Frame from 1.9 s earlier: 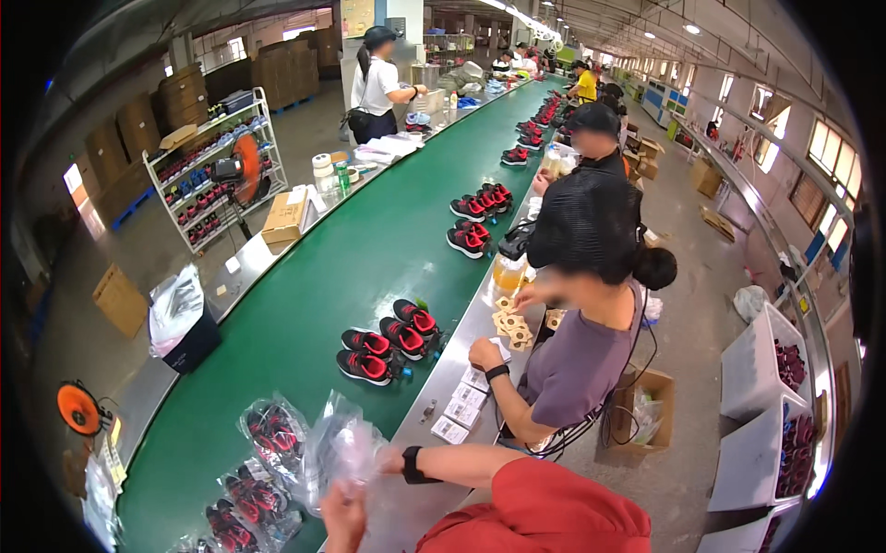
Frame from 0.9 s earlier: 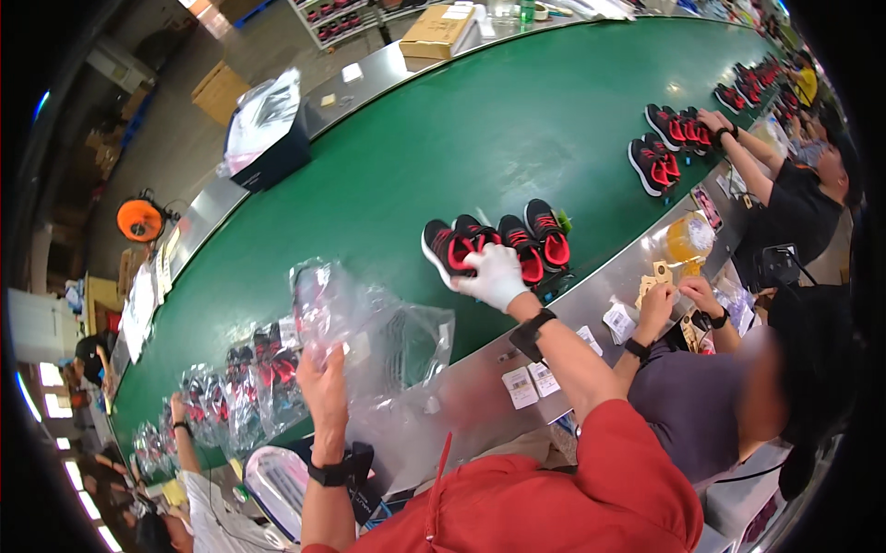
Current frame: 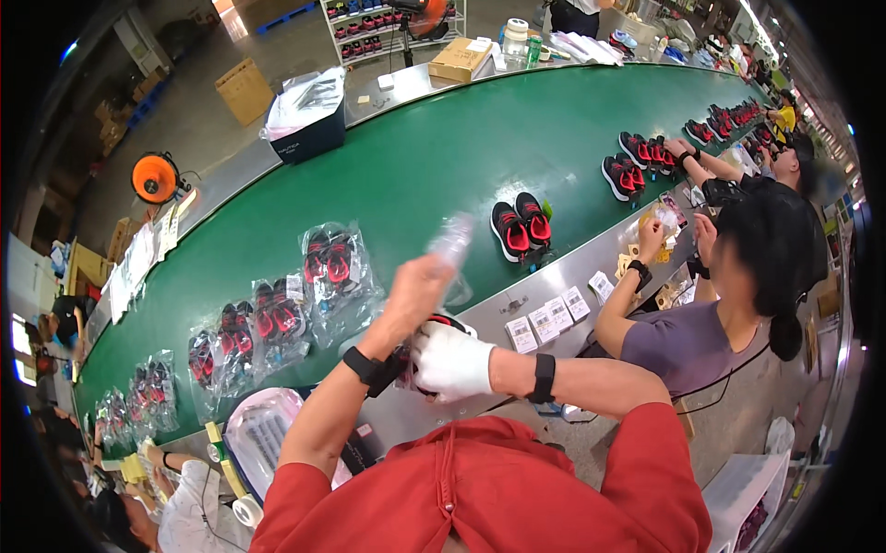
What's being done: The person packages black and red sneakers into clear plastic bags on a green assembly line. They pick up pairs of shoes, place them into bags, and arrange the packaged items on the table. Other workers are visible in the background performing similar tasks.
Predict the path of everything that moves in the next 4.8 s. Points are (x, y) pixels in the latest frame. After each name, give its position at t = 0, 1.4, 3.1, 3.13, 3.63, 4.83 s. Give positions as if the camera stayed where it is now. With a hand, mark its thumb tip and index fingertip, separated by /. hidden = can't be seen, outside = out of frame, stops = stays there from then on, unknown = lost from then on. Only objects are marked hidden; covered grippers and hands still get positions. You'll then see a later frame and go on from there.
black and red sneaker pair: (426, 346) (425, 366) (333, 255) stops
black and red sneaker pair: (521, 225) (521, 225) (521, 225) (521, 225) (521, 225) (457, 260)
bunch of clear plastic bags: (448, 249) (479, 303) (378, 267) (372, 262) (353, 256) (368, 222)
clear plastic bag: (429, 311) (436, 336) (334, 263) stops
clear plastic bag: hidden hidden (403, 334) (399, 336) (401, 312) (412, 287)
left hand: (453, 274)/(452, 273) (440, 336)/(437, 332) (368, 281)/(375, 269) (364, 282)/(371, 271) (361, 286)/(367, 289) (372, 251)/(367, 246)
right hand: (436, 392)/(435, 374) (429, 386)/(433, 378) (395, 314)/(395, 322) (400, 313)/(400, 324) (428, 341)/(438, 323) (446, 305)/(456, 288)

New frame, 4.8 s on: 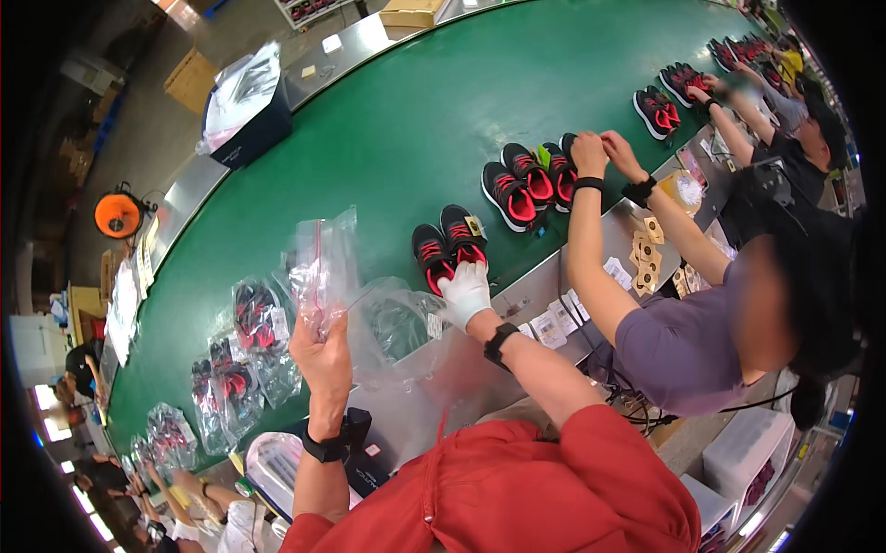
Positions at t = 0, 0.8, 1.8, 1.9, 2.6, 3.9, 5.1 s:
black and red sneaker pair: (450, 249) (427, 377) (408, 288) (407, 281) (329, 338) stops
black and red sneaker pair: (516, 187) (516, 187) (516, 187) (516, 187) (516, 187) (516, 187) (457, 357)
bunch of clear plastic bags: (325, 270) (398, 306) (397, 342) (397, 334) (364, 313) (340, 263) (419, 289)
clear plastic bag: (397, 339) (411, 381) (408, 296) (407, 288) (331, 346) stops
clear plastic bag: hidden hidden hidden hidden (404, 397) (435, 338) (433, 373)
left hand: (339, 309)/(332, 301) (432, 336)/(431, 320) (413, 385)/(406, 378) (428, 382)/(419, 372) (341, 320)/(353, 314) (363, 303)/(357, 310) (461, 344)/(461, 337)
right hand: (444, 307)/(452, 286) (424, 394)/(438, 375) (403, 329)/(403, 316) (402, 323)/(400, 311) (414, 334)/(422, 341) (463, 292)/(466, 273) (454, 372)/(464, 356)

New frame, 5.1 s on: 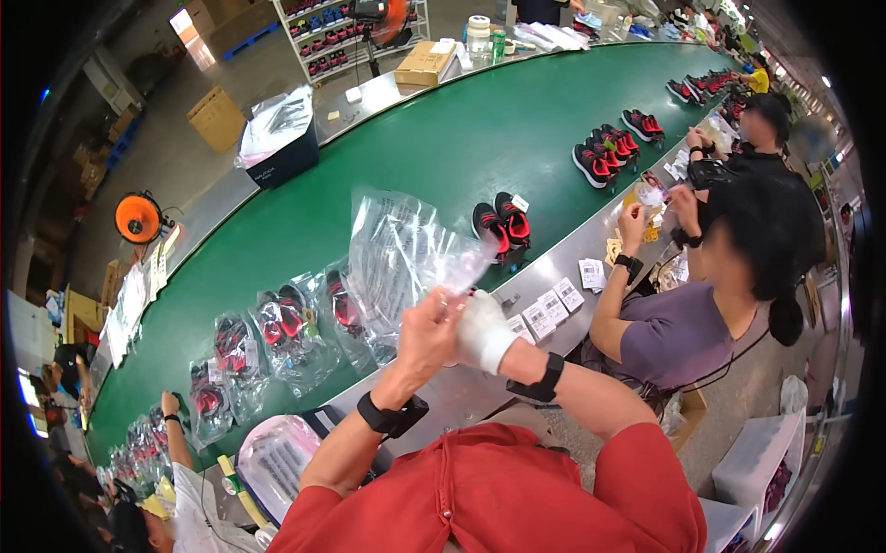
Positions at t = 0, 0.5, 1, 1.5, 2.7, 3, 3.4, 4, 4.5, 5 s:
black and red sneaker pair: (443, 315) (419, 340) (397, 284) (345, 288) stops
black and red sneaker pair: (501, 225) (501, 225) (501, 225) (501, 225) (501, 225) (501, 225) (501, 225) (455, 253) (433, 256) (400, 383)
bunch of clear plastic bags: (413, 256) (430, 286) (408, 287) (388, 284) (436, 350) (374, 292) (341, 263) (315, 306) (284, 324) (378, 320)
clear plastic bag: (422, 311) (413, 340) (394, 292) (332, 305) stops
clear plastic bag: hidden hidden hidden hidden (428, 321) (408, 320) (408, 298) (387, 326) (364, 370) (379, 366)
left hand: (446, 302)/(446, 299) (428, 330)/(425, 331) (440, 330)/(431, 333) (378, 298)/(383, 301) (450, 409)/(449, 406) (380, 326)/(372, 332) (354, 289)/(349, 297) (328, 325)/(326, 334) (306, 348)/(307, 351) (409, 329)/(406, 333)
right hand: (442, 343)/(450, 331) (414, 358)/(410, 342) (387, 308)/(388, 302) (428, 325)/(429, 330) (437, 322)/(431, 307) (407, 333)/(400, 321) (447, 291)/(459, 268) (454, 302)/(463, 280) (449, 264)/(448, 261) (413, 409)/(414, 388)

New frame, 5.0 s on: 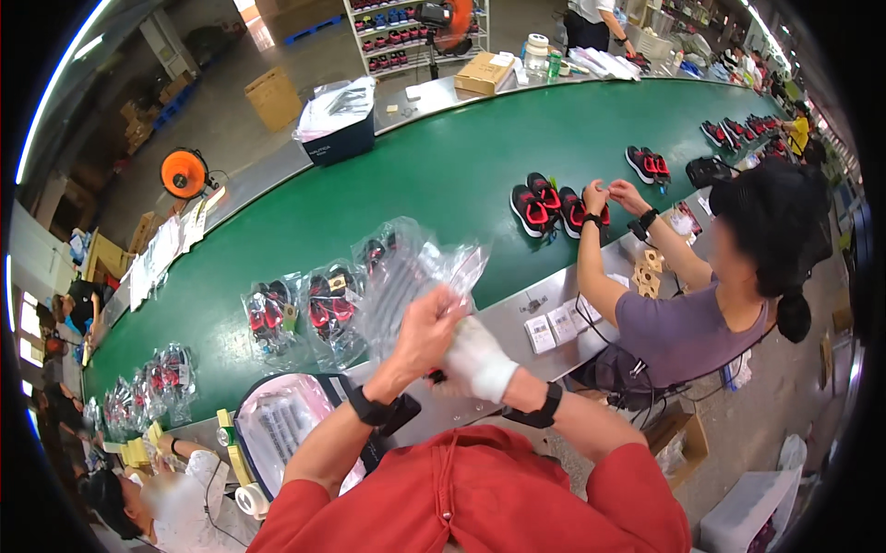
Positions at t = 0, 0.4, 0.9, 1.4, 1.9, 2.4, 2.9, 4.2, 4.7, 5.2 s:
black and red sneaker pair: (432, 346) (439, 287) (460, 276) (401, 258) stops
black and red sneaker pair: (534, 205) (534, 205) (534, 205) (534, 205) (534, 205) (534, 205) (534, 205) (520, 227) (496, 281) (460, 305)
bunch of clear plastic bags: (422, 283) (384, 277) (474, 259) (425, 248) (396, 258) (466, 282) (421, 270) (406, 221) (403, 207) (424, 256)
clear plastic bag: (415, 325) (434, 290) (457, 283) (439, 238) stops
clear plastic bag: hidden hidden hidden hidden (447, 288) (474, 310) (456, 298) (451, 264) (421, 283) (425, 288)
left hand: (450, 296)/(445, 300) (439, 338)/(441, 331) (508, 309)/(504, 306) (426, 262)/(428, 268) (397, 262)/(395, 265) (505, 345)/(496, 353) (426, 296)/(421, 311) (412, 227)/(414, 247) (404, 214)/(413, 231) (434, 260)/(442, 274)
right hand: (436, 379)/(442, 359) (440, 331)/(445, 316) (435, 327)/(430, 317) (440, 302)/(443, 300) (493, 270)/(493, 283) (449, 312)/(447, 303) (453, 300)/(451, 297) (571, 225)/(544, 221) (512, 306)/(527, 299) (465, 326)/(475, 313)

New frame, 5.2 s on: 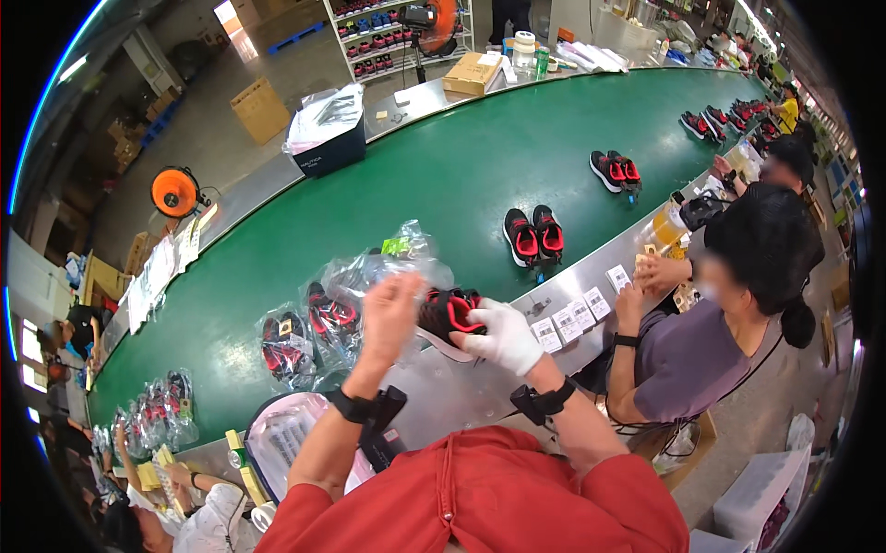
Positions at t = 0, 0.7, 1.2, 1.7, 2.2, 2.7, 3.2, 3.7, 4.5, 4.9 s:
black and red sneaker pair: (450, 318) (463, 331) (447, 298) (441, 302) (402, 258) stops
black and red sneaker pair: (533, 235) (533, 235) (533, 235) (533, 235) (533, 235) (533, 235) (533, 235) (533, 235) (501, 243) (473, 300)
bunch of clear plastic bags: (408, 272) (422, 224) (415, 311) (470, 329) (420, 267) hidden hidden hidden hidden hidden
clear plastic bag: (413, 304) (450, 314) (441, 297) (440, 302) (404, 265) stops
clear plastic bag: hidden hidden hidden hidden (412, 316) (449, 297) (488, 348) (420, 348) (441, 308) (440, 309)
left hand: (419, 277)/(428, 290) (426, 234)/(419, 245) (485, 359)/(492, 353) (491, 370)/(487, 369) (415, 277)/(418, 284) (404, 277)/(406, 286) (510, 393)/(516, 387) (388, 320)/(387, 306) (406, 271)/(406, 271) (413, 263)/(421, 267)
right hand: (455, 340)/(465, 326) (465, 390)/(473, 374) (455, 324)/(464, 318) (443, 316)/(450, 310) (429, 310)/(433, 305) (497, 300)/(502, 295) (449, 341)/(438, 315) (424, 360)/(417, 349) (498, 265)/(501, 265) (518, 299)/(508, 296)

